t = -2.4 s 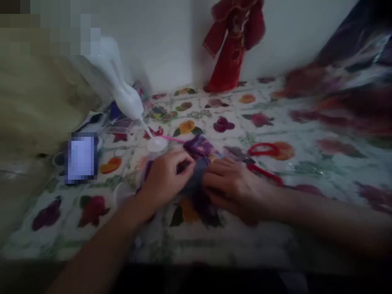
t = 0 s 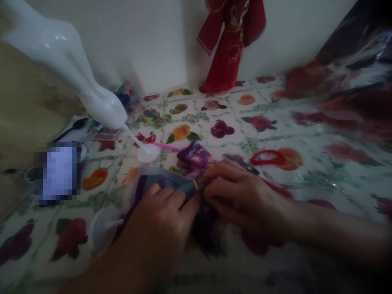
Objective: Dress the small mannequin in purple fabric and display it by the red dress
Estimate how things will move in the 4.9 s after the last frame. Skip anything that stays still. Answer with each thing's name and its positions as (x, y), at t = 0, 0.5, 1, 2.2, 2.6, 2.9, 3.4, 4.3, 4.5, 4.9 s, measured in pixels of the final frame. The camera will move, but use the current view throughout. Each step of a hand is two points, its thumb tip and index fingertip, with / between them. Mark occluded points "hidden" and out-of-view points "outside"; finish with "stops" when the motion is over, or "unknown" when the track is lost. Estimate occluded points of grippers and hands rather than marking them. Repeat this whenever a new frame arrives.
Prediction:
left hand: (187, 212)/(197, 206) (183, 215)/(197, 210) (182, 214)/(196, 210) (181, 214)/(198, 209) (178, 213)/(195, 211) (178, 215)/(195, 214) (179, 212)/(197, 209) (180, 211)/(198, 205) (179, 212)/(196, 211) (182, 210)/(196, 210)
right hand: (214, 199)/(210, 204) (202, 185)/(200, 190) (199, 184)/(198, 185) (196, 176)/(192, 177) (197, 183)/(197, 183) (197, 182)/(198, 184) (197, 180)/(196, 184) (204, 173)/(198, 176) (210, 189)/(199, 190) (208, 195)/(201, 196)

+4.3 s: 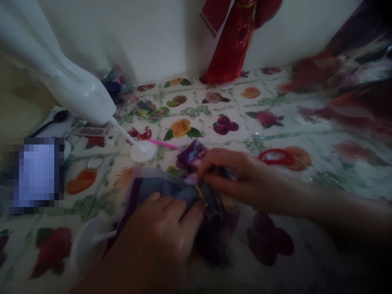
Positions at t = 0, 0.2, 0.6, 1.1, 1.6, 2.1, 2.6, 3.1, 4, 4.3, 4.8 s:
left hand: (181, 222)/(201, 212) (180, 222)/(199, 219) (184, 221)/(199, 218) (190, 225)/(202, 217) (184, 210)/(191, 205) (191, 207)/(194, 192) (190, 208)/(196, 188) (186, 221)/(185, 196) (148, 217)/(151, 158) (129, 187)/(142, 144) unknown
right hand: (208, 177)/(202, 181) (217, 196)/(204, 197) (214, 203)/(205, 203) (214, 203)/(208, 204) (216, 202)/(199, 191) (213, 207)/(202, 195) (222, 203)/(209, 192) unknown

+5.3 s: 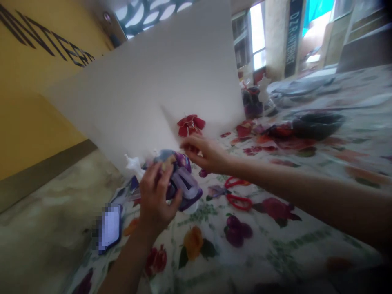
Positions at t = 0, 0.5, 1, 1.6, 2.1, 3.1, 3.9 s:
left hand: (177, 187)/(169, 165) (174, 191)/(174, 175) (175, 185)/(169, 169) (169, 173)/(166, 173) (156, 152)/(154, 153) (156, 143)/(153, 147) (147, 158)/(147, 158)
right hand: (188, 153)/(181, 150) (195, 181)/(185, 173) (178, 163)/(176, 164) (173, 155)/(173, 157) (172, 153)/(170, 153) (160, 147)/(164, 150) (179, 146)/(179, 149)

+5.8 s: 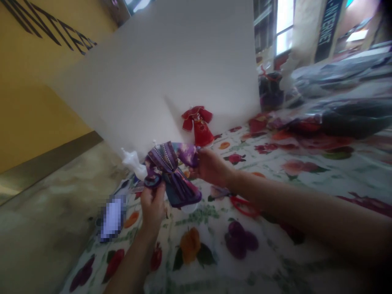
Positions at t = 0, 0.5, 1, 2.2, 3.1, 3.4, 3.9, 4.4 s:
small mannequin in purple dress: (173, 174) (171, 175) (170, 176) (172, 175) (166, 181) stops
left hand: (165, 180)/(162, 175) (164, 180)/(162, 177) (163, 182)/(162, 177) (153, 185)/(160, 183) (169, 182)/(165, 177) (167, 182)/(165, 175) (139, 168)/(133, 159) (172, 199)/(168, 191)
right hand: (196, 152)/(191, 156) (186, 179)/(185, 178) (186, 173)/(186, 174) (202, 152)/(198, 150) (141, 149)/(157, 157) (142, 147)/(157, 157) (139, 144)/(150, 153) (152, 148)/(154, 146)

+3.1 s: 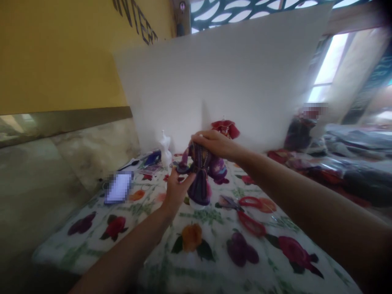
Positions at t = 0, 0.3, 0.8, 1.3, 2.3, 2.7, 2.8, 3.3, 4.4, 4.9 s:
small mannequin in purple dress: (200, 171) (199, 171) (206, 170) (208, 169) (205, 171) (204, 169) (204, 169) (205, 169) (202, 168) (208, 166)
left hand: (194, 174)/(189, 168) (193, 173)/(190, 167) (180, 151)/(176, 142) (199, 189)/(199, 180) (210, 179)/(205, 183) (207, 184)/(205, 183) (204, 182)/(202, 183) (212, 180)/(206, 178) (205, 184)/(200, 175) (192, 172)/(187, 170)
right hand: (191, 136)/(198, 148) (192, 135)/(198, 148) (193, 132)/(193, 143) (205, 139)/(200, 138) (205, 146)/(204, 150) (207, 141)/(216, 152) (207, 141)/(217, 151) (206, 141)/(212, 152) (203, 140)/(211, 151) (203, 138)/(211, 151)

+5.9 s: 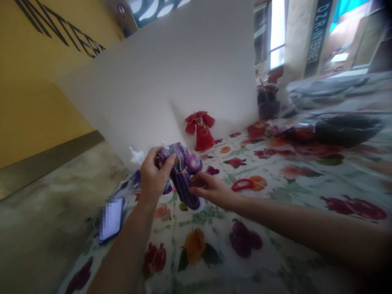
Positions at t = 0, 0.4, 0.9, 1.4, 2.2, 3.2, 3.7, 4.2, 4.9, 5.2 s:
left hand: (173, 155)/(167, 150) (173, 155)/(167, 152) (174, 155)/(168, 152) (174, 155)/(168, 152) (173, 155)/(167, 151) (173, 155)/(167, 152) (169, 155)/(166, 152) (162, 156)/(160, 153) (170, 176)/(165, 172) (172, 181)/(169, 174)
right hand: (189, 189)/(192, 185) (193, 171)/(196, 180) (196, 172)/(197, 173) (194, 183)/(192, 184) (187, 174)/(193, 179) (182, 165)/(188, 165) (181, 150)/(186, 151) (169, 142)/(171, 139) (177, 145)/(183, 146) (174, 146)/(183, 147)

